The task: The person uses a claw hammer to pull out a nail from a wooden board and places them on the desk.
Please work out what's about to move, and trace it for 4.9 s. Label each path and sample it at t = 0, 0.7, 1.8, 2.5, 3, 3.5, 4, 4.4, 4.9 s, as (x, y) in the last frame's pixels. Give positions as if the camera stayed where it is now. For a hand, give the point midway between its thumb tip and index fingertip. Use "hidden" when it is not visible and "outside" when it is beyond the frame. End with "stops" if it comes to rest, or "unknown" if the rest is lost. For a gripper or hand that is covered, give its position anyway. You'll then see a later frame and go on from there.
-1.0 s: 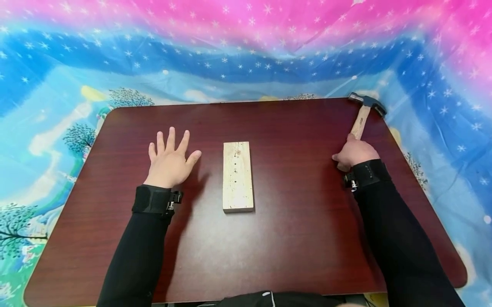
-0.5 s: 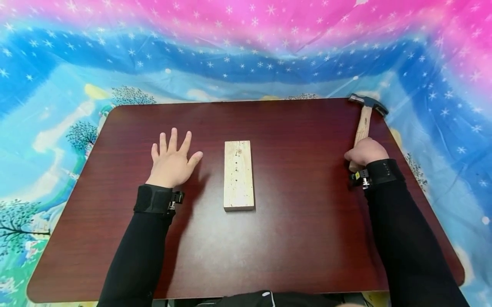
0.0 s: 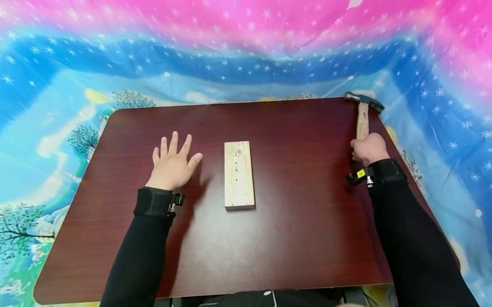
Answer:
claw hammer with wooden handle: (362, 125) (357, 111) (311, 91) (259, 125) (245, 154) (247, 151) (262, 134) (261, 116) (293, 135)
left hand: (195, 145) (198, 146) (199, 128) (184, 119) (185, 116) (205, 126) (203, 129) (194, 121) (222, 138)
right hand: (355, 146) (356, 134) (331, 130) (300, 151) (287, 167) (290, 164) (322, 133) (327, 121) (339, 103)

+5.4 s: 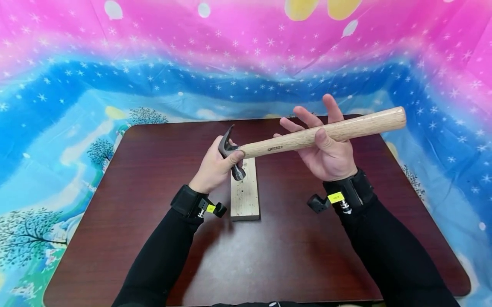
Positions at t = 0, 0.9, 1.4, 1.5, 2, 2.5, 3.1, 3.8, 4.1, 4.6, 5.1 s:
claw hammer with wooden handle: (301, 139) (317, 140) (283, 138) (275, 136) (258, 133) (245, 132) (237, 130) (234, 126) (234, 126) (244, 124) (249, 126)
left hand: (239, 150) (246, 169) (237, 181) (238, 182) stops
right hand: (324, 115) (334, 121) (274, 128) (263, 128) (241, 128) (225, 126) (217, 123) (214, 117) (214, 115) (229, 113) (232, 113)

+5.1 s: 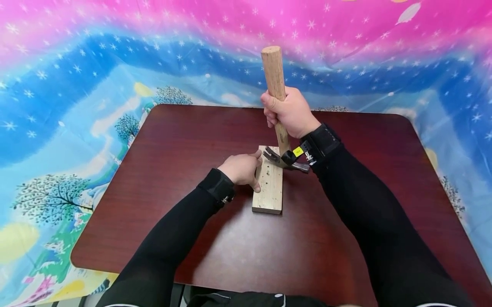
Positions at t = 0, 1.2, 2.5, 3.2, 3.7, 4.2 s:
claw hammer with wooden handle: (280, 117) (282, 120) (322, 129) (339, 144) (385, 133) (406, 116)
thin metal nail: hidden hidden (269, 152) (273, 154) (289, 148) (292, 135)
left hand: (262, 175) (258, 180) (261, 174) (261, 177) (273, 181) (280, 147)
right hand: (263, 102) (272, 106) (333, 108) (357, 131) (419, 115) (461, 86)

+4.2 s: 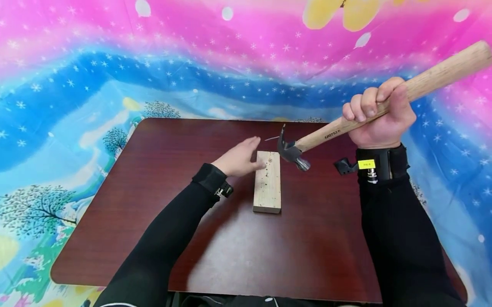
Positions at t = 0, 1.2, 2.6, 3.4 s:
claw hammer with wooden handle: (357, 119) (331, 133) (320, 140) (308, 144)
thin metal nail: (272, 138) (263, 133) (154, 205) (149, 207)
left hand: (263, 152) (259, 137) (151, 209) (210, 181)
right hand: (391, 96) (347, 111) (334, 117) (310, 124)

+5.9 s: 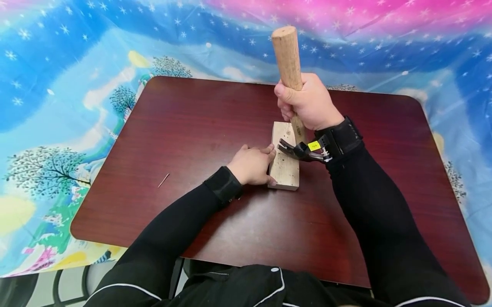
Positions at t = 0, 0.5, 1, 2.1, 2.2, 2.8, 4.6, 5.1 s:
claw hammer with wooden handle: (294, 105) (318, 108) (336, 115) (363, 123) (366, 122) (390, 125) (373, 146) (364, 152)
thin metal nail: hidden hidden (284, 144) (285, 142) (287, 139) (283, 138) (270, 146) (185, 166)
left hand: (277, 167) (278, 167) (277, 166) (277, 167) (277, 167) (272, 154) (262, 142) (185, 169)
right hand: (278, 94) (309, 94) (338, 94) (393, 102) (401, 99) (464, 101) (391, 129) (383, 131)

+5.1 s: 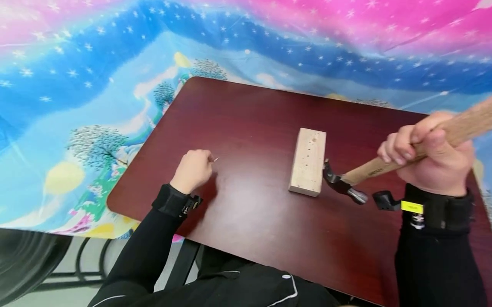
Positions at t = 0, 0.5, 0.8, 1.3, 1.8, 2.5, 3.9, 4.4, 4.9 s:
claw hammer with wooden handle: (401, 159) (393, 159) (401, 157) (406, 157) (417, 157) (416, 146) (339, 124) (318, 114) (298, 118)
thin metal nail: (215, 159) (202, 169) (205, 169) hidden hidden (205, 179) stops
left hand: (214, 163) (199, 173) (198, 174) (203, 162) (229, 144) (303, 138) (323, 156) (307, 150) (296, 148)
right hand: (423, 139) (414, 142) (421, 143) (426, 142) (437, 143) (422, 129) (364, 92) (394, 94) (415, 102)

